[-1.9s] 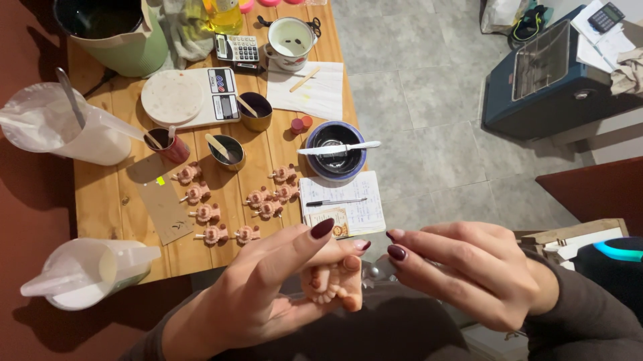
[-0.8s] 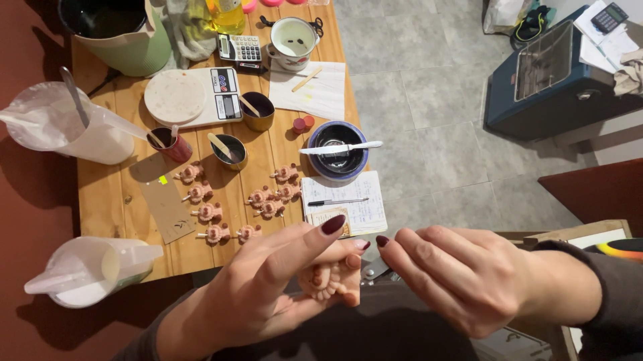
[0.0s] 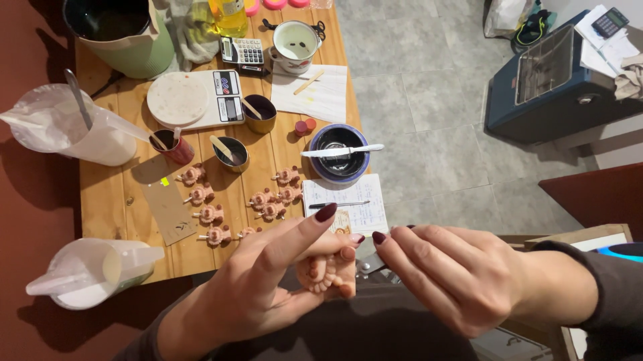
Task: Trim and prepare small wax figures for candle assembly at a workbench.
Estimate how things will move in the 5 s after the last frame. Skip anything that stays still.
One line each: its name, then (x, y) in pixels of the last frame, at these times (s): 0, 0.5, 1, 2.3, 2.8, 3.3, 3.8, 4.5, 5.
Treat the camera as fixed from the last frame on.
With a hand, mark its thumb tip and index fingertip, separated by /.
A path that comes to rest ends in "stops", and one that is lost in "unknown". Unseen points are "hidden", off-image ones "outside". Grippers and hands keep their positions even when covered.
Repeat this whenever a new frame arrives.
metal nail clipper: (372, 264) (371, 258) (371, 263) (373, 261) (386, 238) (378, 252) (377, 250) (377, 256) (373, 259)
pink wax animal figure: (328, 273) (328, 272) (329, 272) (331, 272) (334, 276) (352, 256) (354, 257) (336, 265) (333, 265)
left hand: (340, 287)/(323, 217) (339, 287)/(324, 211) (343, 285)/(326, 210) (344, 287)/(325, 205) (349, 279)/(338, 228) (348, 272)/(362, 263) (350, 273)/(359, 264) (352, 270)/(336, 217) (338, 275)/(334, 211)
right hand: (408, 266)/(395, 235) (409, 260)/(392, 227) (404, 259)/(392, 234) (405, 261)/(392, 234) (394, 257)/(396, 224) (391, 270)/(378, 249) (389, 269)/(376, 244) (391, 269)/(383, 239) (383, 267)/(384, 242)

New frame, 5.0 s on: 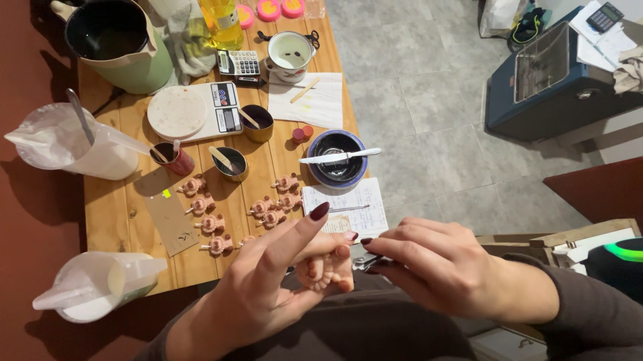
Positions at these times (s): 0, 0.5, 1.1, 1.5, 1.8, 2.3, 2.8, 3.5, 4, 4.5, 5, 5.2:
metal nail clipper: (368, 262) (363, 259) (364, 263) (362, 259) (360, 259) (363, 260) (367, 263) (367, 262) (367, 263) (368, 266) (431, 227) (412, 238)
pink wax animal figure: (325, 270) (322, 268) (322, 271) (322, 271) (321, 271) (322, 271) (324, 272) (325, 272) (325, 274) (325, 276) (267, 234) (230, 219)
left hand: (333, 279)/(321, 215) (333, 275)/(312, 213) (337, 281)/(307, 213) (340, 283)/(309, 210) (340, 284)/(306, 212) (342, 280)/(310, 213) (339, 282)/(311, 210) (337, 281)/(315, 222) (342, 287)/(314, 221) (335, 281)/(323, 228) (289, 244)/(252, 177) (245, 223)/(219, 179)
right hand: (379, 270)/(377, 244) (382, 266)/(381, 249) (379, 266)/(379, 249) (378, 268)/(376, 244) (379, 267)/(379, 247) (383, 260)/(378, 238) (383, 270)/(382, 250) (383, 273)/(381, 253) (381, 278)/(373, 248) (384, 277)/(381, 259) (432, 247)/(427, 235) (415, 252)/(411, 245)

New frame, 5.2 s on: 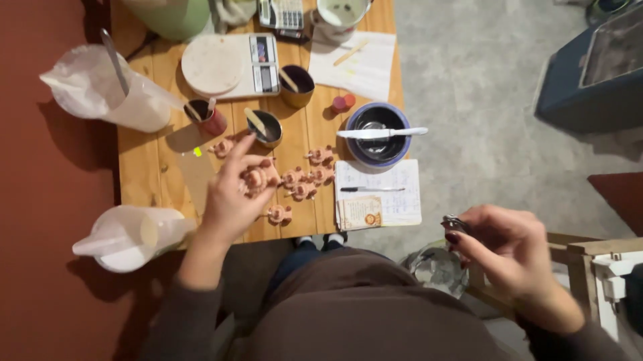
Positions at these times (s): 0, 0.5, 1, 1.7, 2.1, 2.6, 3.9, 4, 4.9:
metal nail clipper: (454, 225) (419, 227) (414, 179) (409, 144) (415, 143) (415, 159) (372, 209) (347, 213) (328, 198)
pink wax animal figure: (304, 189) (304, 189) (304, 189) (304, 189) (304, 189) (304, 189) (300, 193) (299, 193) (285, 201)
left hand: (273, 185)/(251, 136) (274, 181)/(270, 154) (314, 184)/(313, 168) (388, 153)/(388, 148) (385, 152)/(388, 144) (387, 163)/(390, 151) (303, 205)/(295, 181) (301, 204)/(296, 180) (287, 222)/(285, 183)
right hand: (455, 240)/(452, 231) (419, 235)/(419, 233) (414, 185)/(420, 179) (412, 154)/(417, 143) (412, 152)/(419, 140) (415, 168)/(422, 155) (372, 215)/(370, 211) (347, 217)/(344, 210) (321, 203)/(327, 200)

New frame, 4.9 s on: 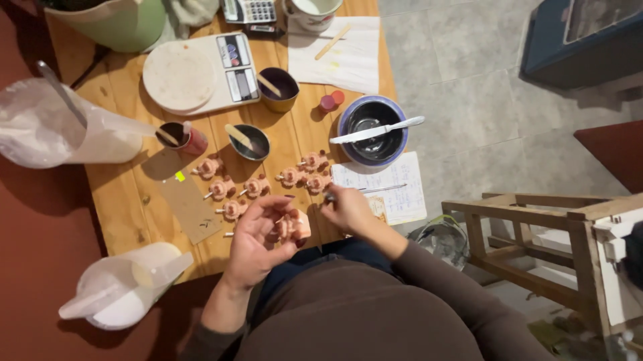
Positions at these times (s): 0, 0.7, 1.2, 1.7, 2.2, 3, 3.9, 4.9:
metal nail clipper: (330, 199) (418, 157) (538, 312) (524, 331) (487, 315) (489, 205) (476, 260) (475, 258)
pink wax animal figure: (292, 227) (361, 254) (434, 321) (411, 301) (371, 271) (314, 201) (400, 239) (400, 239)
left hand: (295, 244)/(288, 202) (354, 271)/(348, 202) (427, 340)/(414, 222) (402, 326)/(389, 215) (377, 283)/(349, 202) (315, 210)/(313, 188) (495, 271)/(518, 263) (468, 259)/(493, 247)
right hand: (323, 205)/(329, 200) (426, 161)/(416, 161) (535, 313)/(510, 301) (517, 326)/(510, 315) (489, 329)/(478, 321) (504, 217)/(484, 198) (479, 271)/(469, 246) (481, 272)/(477, 251)

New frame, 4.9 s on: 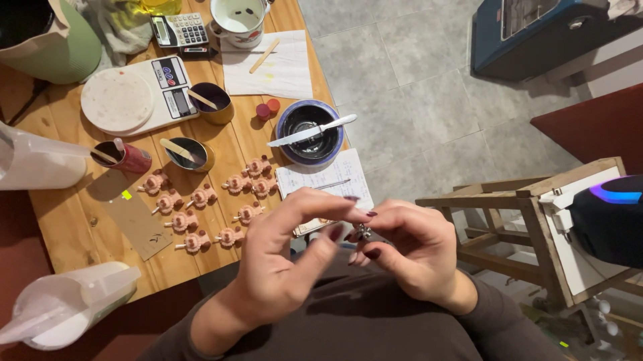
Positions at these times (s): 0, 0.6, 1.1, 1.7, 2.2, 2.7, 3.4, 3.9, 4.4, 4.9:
metal nail clipper: (364, 233) (359, 237) (360, 237) (368, 238) (366, 230) (377, 227) (381, 221) (383, 216) (400, 192) (354, 212)
left hand: (334, 228)/(350, 213) (342, 234)/(333, 198) (346, 247)/(330, 199) (346, 241)/(329, 203) (346, 236)/(328, 200) (336, 246)/(329, 219) (339, 247)/(336, 219) (339, 236)/(338, 223) (235, 209)/(227, 200) (260, 221)/(251, 198)
right hand: (369, 245)/(366, 226) (374, 242)/(361, 230) (372, 240)/(365, 225) (383, 240)/(369, 231) (377, 239)/(371, 221) (391, 238)/(380, 217) (383, 238)/(391, 210) (380, 227)/(404, 203) (398, 198)/(394, 182) (364, 218)/(356, 213)

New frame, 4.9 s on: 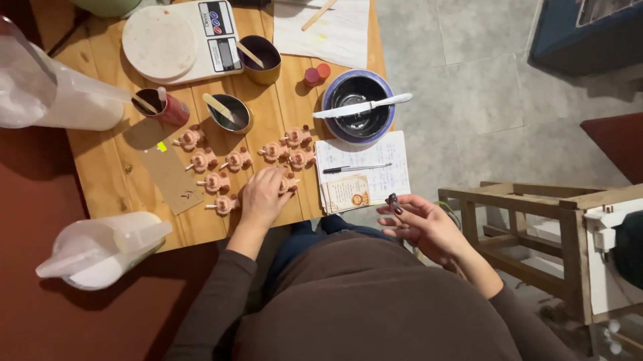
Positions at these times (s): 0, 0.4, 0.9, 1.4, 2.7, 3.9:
metal nail clipper: (393, 203) (396, 199) (411, 255) (409, 292) (404, 319) (398, 309)
pink wax animal figure: (286, 183) (286, 184) (342, 252) (345, 277) (339, 306) (336, 306)
left hand: (289, 194)/(283, 170) (295, 191)/(290, 175) (332, 288)/(350, 234) (353, 308)/(345, 234) (360, 334)/(329, 247) (353, 338)/(323, 233)
right hand: (404, 210)/(394, 203) (406, 209)/(395, 198) (428, 271)/(436, 239) (430, 302)/(441, 283) (447, 304)/(447, 307) (437, 308)/(438, 295)

